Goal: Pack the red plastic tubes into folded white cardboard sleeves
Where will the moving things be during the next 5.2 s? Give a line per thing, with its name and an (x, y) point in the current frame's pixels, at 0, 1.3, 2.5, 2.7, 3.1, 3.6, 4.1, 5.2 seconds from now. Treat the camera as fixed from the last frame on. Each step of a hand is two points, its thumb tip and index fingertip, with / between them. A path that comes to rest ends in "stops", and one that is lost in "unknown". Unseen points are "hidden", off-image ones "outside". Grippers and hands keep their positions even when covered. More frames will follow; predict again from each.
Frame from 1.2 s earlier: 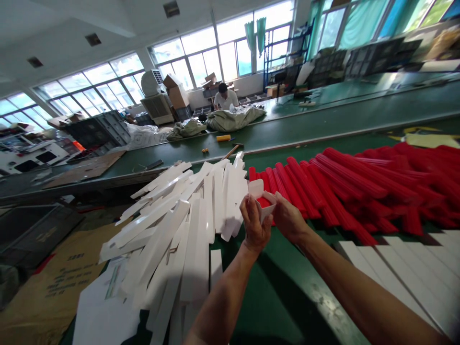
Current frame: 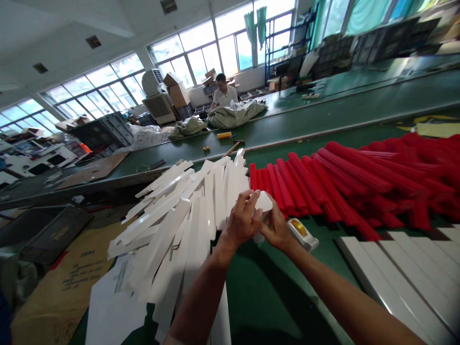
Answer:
white cardboard sleeve: (262, 215) (259, 230) (261, 220) (262, 221) (255, 217) (253, 216) (256, 219) (257, 215)
left hand: (262, 210)/(262, 191) (260, 209)/(265, 194) (261, 210)/(266, 195) (261, 210)/(266, 195) (254, 204)/(258, 192) (252, 201)/(257, 191) (259, 207)/(244, 184) (253, 219)/(256, 190)
right hand: (258, 218)/(263, 194) (250, 215)/(254, 199) (311, 237)/(316, 239) unknown

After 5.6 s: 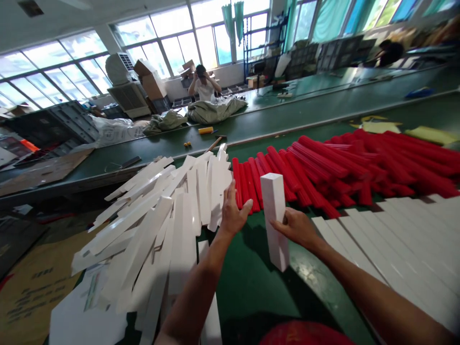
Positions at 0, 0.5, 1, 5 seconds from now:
white cardboard sleeve: (275, 220) (326, 267) (314, 246) (314, 246)
white cardboard sleeve: (211, 311) (211, 311) (206, 316) (215, 204)
red plastic tube: (236, 179) (236, 179) (236, 179) (228, 198)
left hand: (254, 204)/(238, 182) (293, 233)/(275, 202) (224, 253)/(212, 236) (251, 205)/(215, 184)
right hand: (271, 219)/(282, 223) (317, 253)/(328, 259) (293, 246)/(301, 246) (226, 202)/(250, 197)

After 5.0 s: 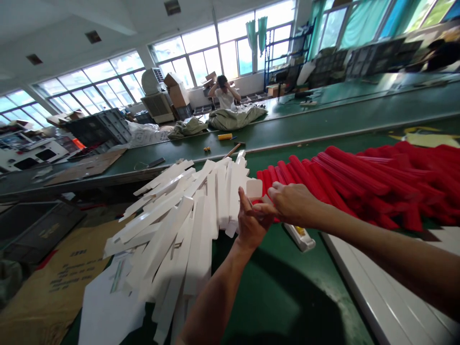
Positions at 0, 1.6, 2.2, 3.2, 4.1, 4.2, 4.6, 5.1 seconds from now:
white cardboard sleeve: (253, 206) (270, 217) (272, 219) (269, 215) (268, 218) (268, 218) (267, 219) (274, 224)
left hand: (276, 213)/(240, 188) (267, 202)/(263, 184) (269, 200)/(274, 189) (261, 199)/(265, 187) (261, 201)/(265, 189) (260, 202)/(264, 190) (266, 204)/(271, 191) (272, 209)/(271, 188)

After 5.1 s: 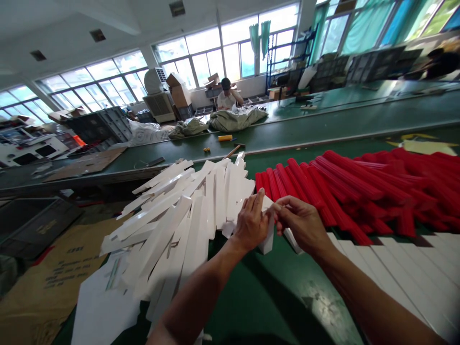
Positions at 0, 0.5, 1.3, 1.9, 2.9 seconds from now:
white cardboard sleeve: (267, 225) (267, 223) (273, 221) (341, 293) (321, 277)
white cardboard sleeve: (195, 241) (195, 241) (195, 241) (195, 241) (188, 257)
white tape dispenser with yellow roll: (293, 241) (293, 241) (293, 241) (300, 240) (260, 241)
left hand: (267, 211)/(267, 190) (269, 214)/(261, 190) (271, 222)/(272, 196) (308, 255)/(298, 220) (209, 253)/(194, 235)
right hand: (273, 204)/(275, 210) (263, 204)/(272, 206) (267, 229)/(274, 229) (325, 264)/(337, 267) (299, 246)/(307, 238)

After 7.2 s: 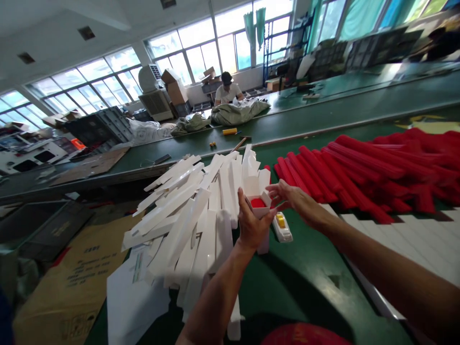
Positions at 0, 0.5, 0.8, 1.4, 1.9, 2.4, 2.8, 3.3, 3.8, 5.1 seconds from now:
white cardboard sleeve: (261, 217) (266, 214) (264, 213) (264, 217) (267, 224) (267, 224) (267, 218) (263, 217) (261, 217) (264, 219)
red plastic tube: (257, 203) (267, 197) (263, 198) hidden hidden hidden hidden hidden hidden hidden
left hand: (275, 211)/(240, 190) (259, 200)/(266, 191) (258, 198)/(252, 182) (259, 199)/(262, 182) (267, 205)/(270, 191) (264, 206)/(268, 192) (262, 203)/(265, 189) (258, 200)/(263, 188) (256, 199)/(258, 186) (267, 206)/(257, 185)
right hand: (273, 189)/(263, 195) (270, 189)/(263, 191) (263, 194)/(260, 185) (255, 212)/(261, 189) (255, 211)/(258, 190) (257, 213)/(256, 190) (290, 221)/(288, 227) (287, 218)/(287, 222) (290, 231)/(294, 235) (259, 198)/(271, 196)

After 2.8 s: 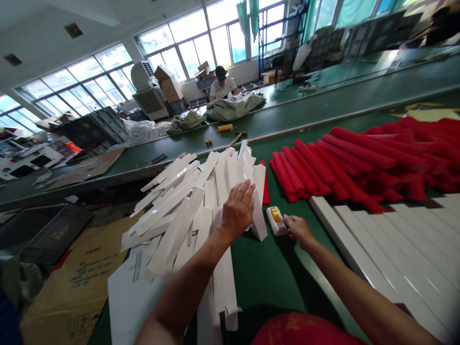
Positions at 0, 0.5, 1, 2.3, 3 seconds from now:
white cardboard sleeve: (257, 213) (254, 213) (252, 212) (254, 215) (275, 215)
left hand: (253, 198)/(256, 185) (249, 195)/(253, 183) (247, 195)/(249, 181) (257, 202)/(246, 181) (251, 199)/(245, 180)
right hand: (285, 214)/(283, 220) (282, 211)/(282, 216) (285, 224)/(289, 228) (248, 194)/(261, 191) (268, 213)/(278, 208)

